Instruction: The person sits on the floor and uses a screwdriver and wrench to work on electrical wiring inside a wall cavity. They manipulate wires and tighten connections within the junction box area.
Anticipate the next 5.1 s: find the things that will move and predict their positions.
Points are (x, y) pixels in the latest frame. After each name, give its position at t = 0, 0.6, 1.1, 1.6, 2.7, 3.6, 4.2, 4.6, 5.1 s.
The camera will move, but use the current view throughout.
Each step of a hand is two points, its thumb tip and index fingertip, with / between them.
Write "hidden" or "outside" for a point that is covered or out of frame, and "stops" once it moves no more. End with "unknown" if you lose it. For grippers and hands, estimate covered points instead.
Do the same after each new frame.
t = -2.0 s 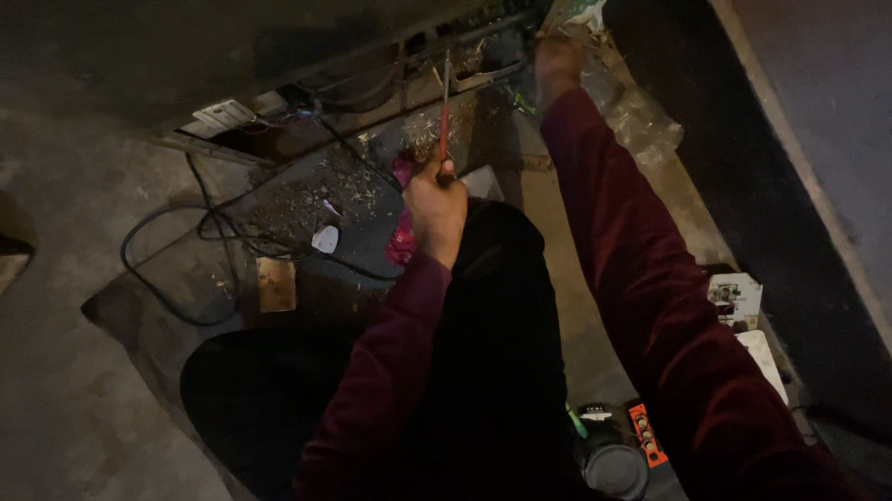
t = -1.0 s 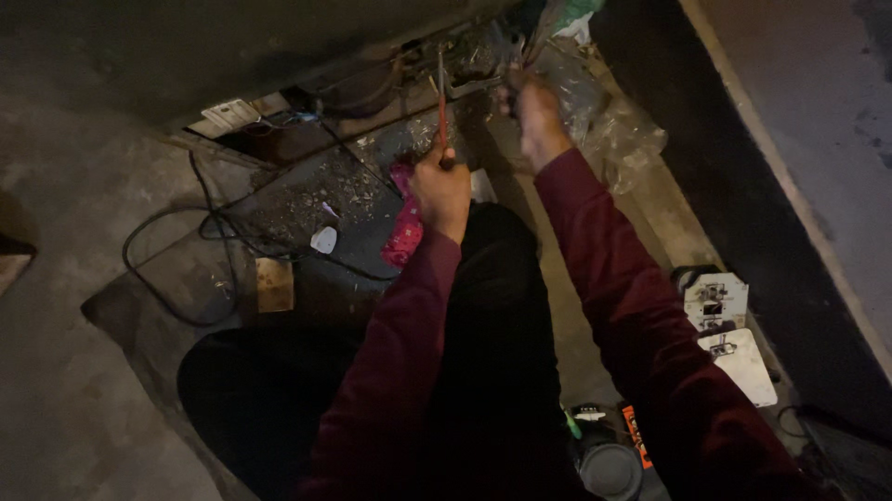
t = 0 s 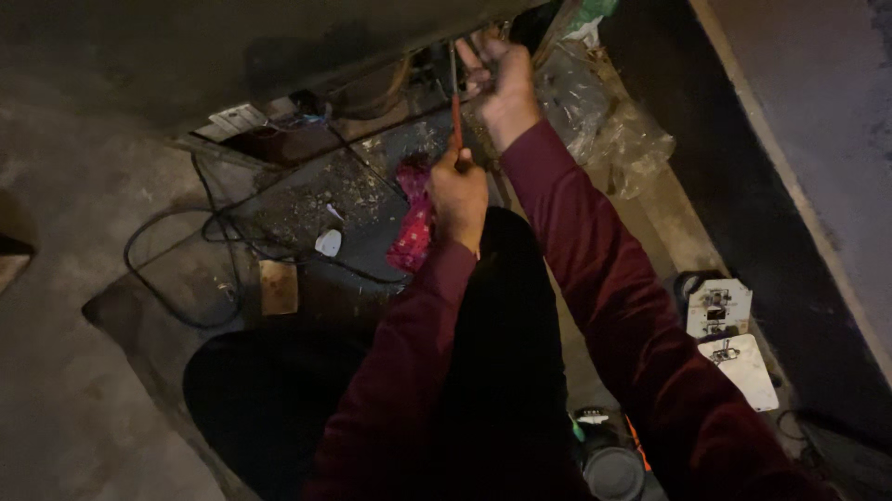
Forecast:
thin orange tester screwdriver: (456, 117) (462, 137) (452, 168) (394, 139) (439, 97) (455, 117) (485, 132) (490, 75) (491, 78)
silver open-end wrench: (493, 58) (496, 102) (545, 126) (549, 89) (515, 69) (534, 54) (538, 52) (561, 40) (553, 56)
screwdriver with thick red handle: hidden hidden hidden (325, 254) (347, 155) (349, 162) (377, 152) (400, 161) (394, 151)
left hand: (465, 152)/(457, 133) (466, 179)/(458, 155) (457, 193)/(450, 178) (393, 160)/(377, 148) (404, 99)/(406, 108) (428, 107)/(406, 81) (460, 77)/(453, 75) (452, 64)/(459, 94) (458, 68)/(457, 70)
right hand: (493, 36)/(488, 27) (504, 62)/(496, 56) (533, 123)/(526, 115) (536, 92)/(553, 66) (498, 81)/(520, 79) (498, 50)/(546, 28) (515, 56)/(529, 56) (535, 49)/(535, 46) (540, 39)/(545, 33)

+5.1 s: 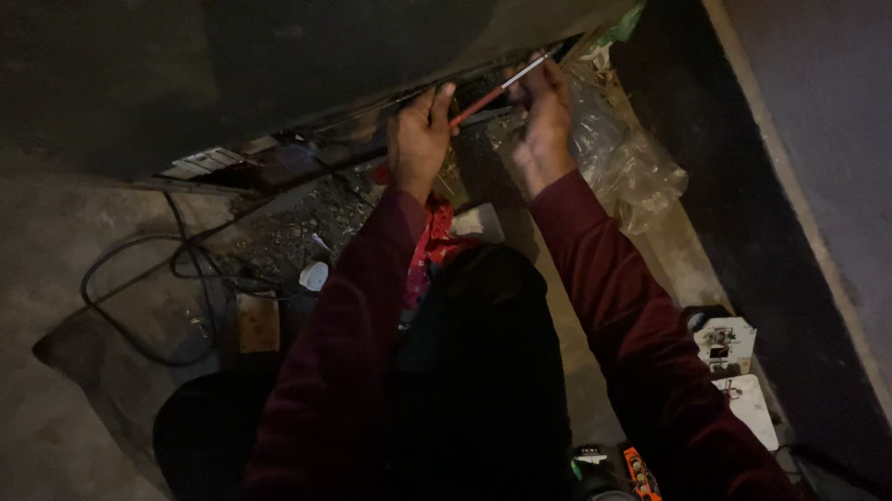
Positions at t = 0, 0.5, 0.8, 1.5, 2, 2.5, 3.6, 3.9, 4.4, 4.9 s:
thin orange tester screwdriver: (482, 102) (478, 91) (482, 102) (488, 105) (482, 113) (496, 234) (485, 158) (492, 125) (482, 156) (501, 133)
silver open-end wrench: (545, 82) (536, 96) (534, 94) (547, 70) (550, 143) (583, 244) (561, 170) (553, 117) (547, 157) (541, 188)
screwdriver with thick red handle: (382, 174) (389, 157) (388, 158) (398, 189) (404, 206) (472, 373) (481, 297) hidden hidden hidden
left hand: (449, 92)/(448, 92) (441, 81)/(437, 83) (445, 79)/(436, 66) (457, 101)/(458, 111) (458, 120)/(463, 148) (493, 264)/(494, 248) (490, 181)/(495, 173) (492, 154)/(484, 127) (482, 178)/(474, 176) (489, 117)/(483, 105)
right hand: (532, 64)/(536, 57) (538, 59)/(532, 48) (551, 59)/(545, 47) (544, 77)/(537, 72) (551, 146)/(548, 146) (581, 235)/(574, 220) (562, 163)/(558, 133) (550, 116)/(549, 90) (539, 164)/(542, 156) (562, 83)/(559, 68)

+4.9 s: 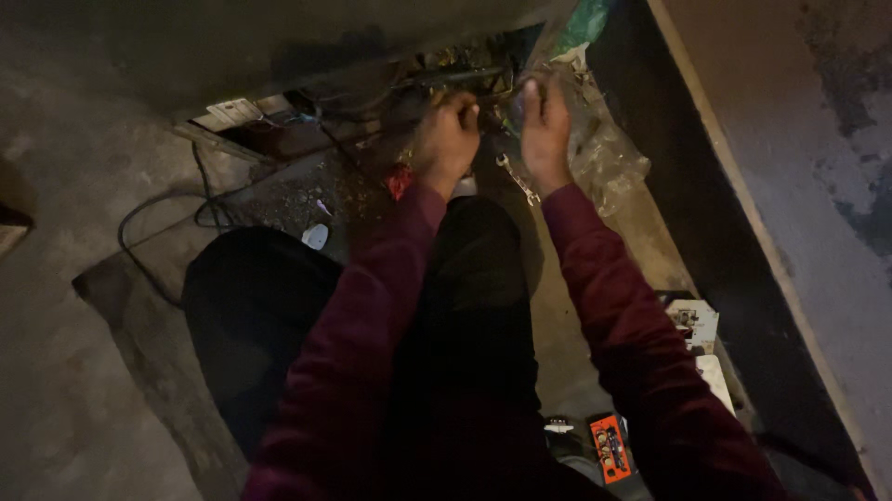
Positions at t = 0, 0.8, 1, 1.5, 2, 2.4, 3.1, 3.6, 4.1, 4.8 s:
thin orange tester screwdriver: (486, 131) (515, 98) (514, 102) (504, 122) (506, 123) (476, 130) (464, 117) (457, 123) (487, 117) (493, 115)
left hand: (473, 113)/(469, 104) (440, 74)/(445, 78) (442, 73)/(442, 75) (463, 76)/(464, 65) (461, 68)/(455, 61) (402, 90)/(415, 75) (419, 86)/(424, 87) (413, 86)/(426, 92) (415, 88)/(436, 94) (440, 87)/(432, 86)
right hand: (529, 83)/(529, 73) (507, 59)/(511, 55) (504, 54)/(504, 51) (511, 72)/(507, 53) (521, 49)/(508, 48) (517, 58)/(487, 55) (505, 61)/(487, 57) (514, 45)/(478, 62) (504, 46)/(479, 62) (499, 57)/(480, 57)

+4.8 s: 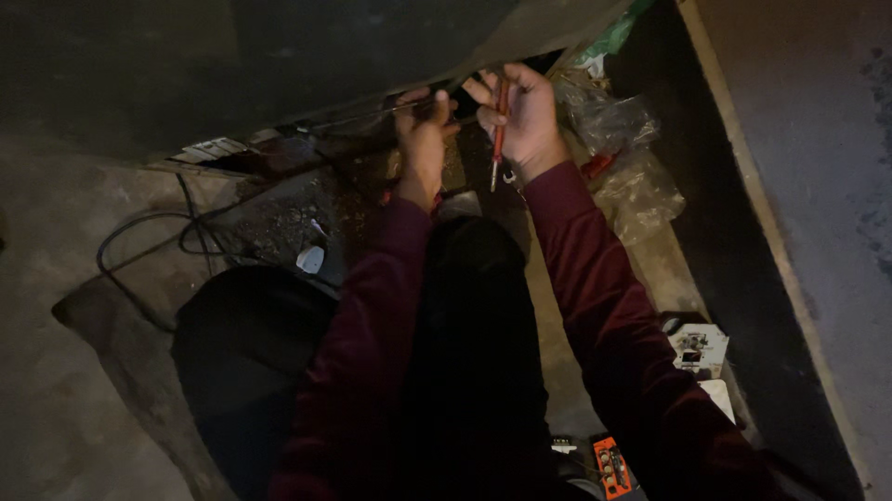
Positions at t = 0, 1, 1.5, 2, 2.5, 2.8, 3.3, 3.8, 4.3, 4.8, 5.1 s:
thin orange tester screwdriver: (500, 125) (504, 139) (517, 143) (523, 180) (529, 214) (487, 230) (424, 254) (367, 276) (334, 271) (348, 267) (332, 282)
black power cord with white plug: (197, 224) (197, 224) (197, 224) (197, 224) (197, 224) (197, 224) (197, 224) (197, 224) (197, 224) (197, 224) (216, 237)
left hand: (442, 93)/(432, 89) (448, 94)/(443, 74) (453, 96)/(451, 87) (455, 100)/(455, 101) (517, 234)/(519, 232) (443, 262)/(443, 253) (378, 304)/(379, 296) (361, 293)/(368, 289) (341, 290)/(350, 287) (350, 293)/(354, 291) (333, 304)/(335, 295)
right hand: (508, 62)/(487, 62) (501, 78)/(495, 76) (492, 77)/(487, 81) (511, 96)/(507, 97) (562, 176)/(534, 171) (449, 247)/(453, 224) (378, 321)/(369, 303) (362, 294)/(370, 283) (383, 296)/(382, 281) (384, 298)/(385, 294) (360, 303)/(375, 288)

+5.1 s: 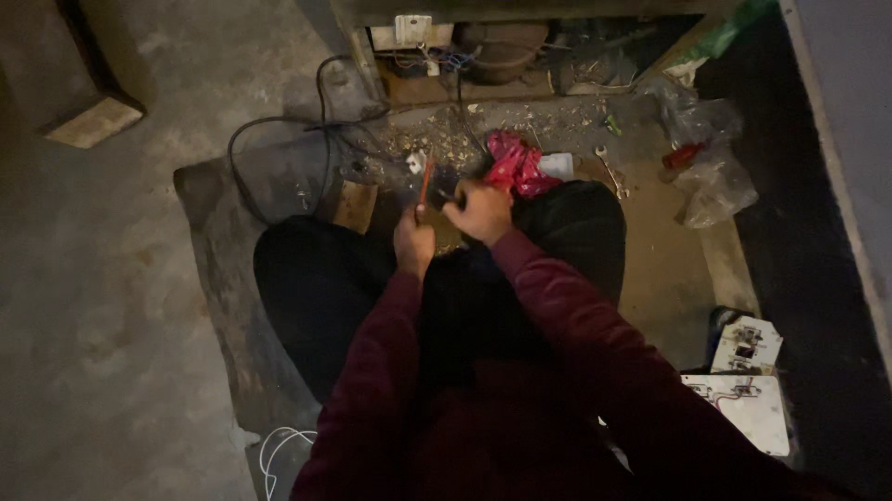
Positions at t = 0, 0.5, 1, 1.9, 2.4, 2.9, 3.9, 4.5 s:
thin orange tester screwdriver: (424, 189) (437, 184) (465, 191) (441, 221) (455, 207) (495, 193) (555, 125) (564, 110)
dark-handled pliers: (454, 199) (466, 209) (475, 200) (458, 224) (474, 203) (595, 171) (650, 122) (644, 50)
left hand: (421, 207)/(421, 205) (434, 209)/(431, 202) (465, 210)/(465, 202) (440, 237)/(444, 242) (447, 231)/(448, 230) (492, 200)/(496, 209) (544, 144)/(547, 159) (554, 130)/(560, 142)
right hand: (448, 207)/(462, 200) (462, 216)/(466, 210) (468, 209)/(479, 176) (463, 245)/(465, 240) (471, 225)/(478, 208) (594, 179)/(604, 171) (642, 130)/(650, 126) (633, 56)/(643, 42)

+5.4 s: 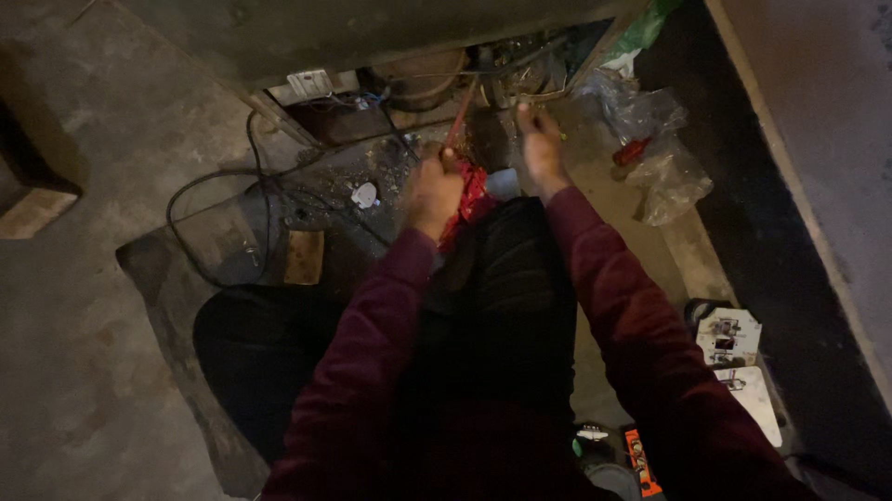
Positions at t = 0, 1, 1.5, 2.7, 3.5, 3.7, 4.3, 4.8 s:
thin orange tester screwdriver: (457, 125) (453, 96) (442, 91) (415, 198) (400, 204) (401, 185) (374, 174) (370, 212)
dark-handled pliers: (524, 111) (492, 67) (482, 55) (449, 191) (448, 206) (452, 157) (404, 84) (388, 81)
left hand: (447, 154)/(440, 151) (452, 135)/(446, 137) (441, 128)/(431, 117) (417, 215)/(425, 218) (403, 221)/(411, 226) (403, 214)/(408, 213) (377, 209)/(379, 207) (376, 237)/(383, 245)
right hand: (524, 107)/(518, 104) (490, 57)/(507, 82) (482, 52)/(501, 77) (450, 195)/(445, 188) (449, 193)/(442, 200) (448, 138)/(444, 148) (400, 58)/(409, 67) (400, 71)/(411, 83)

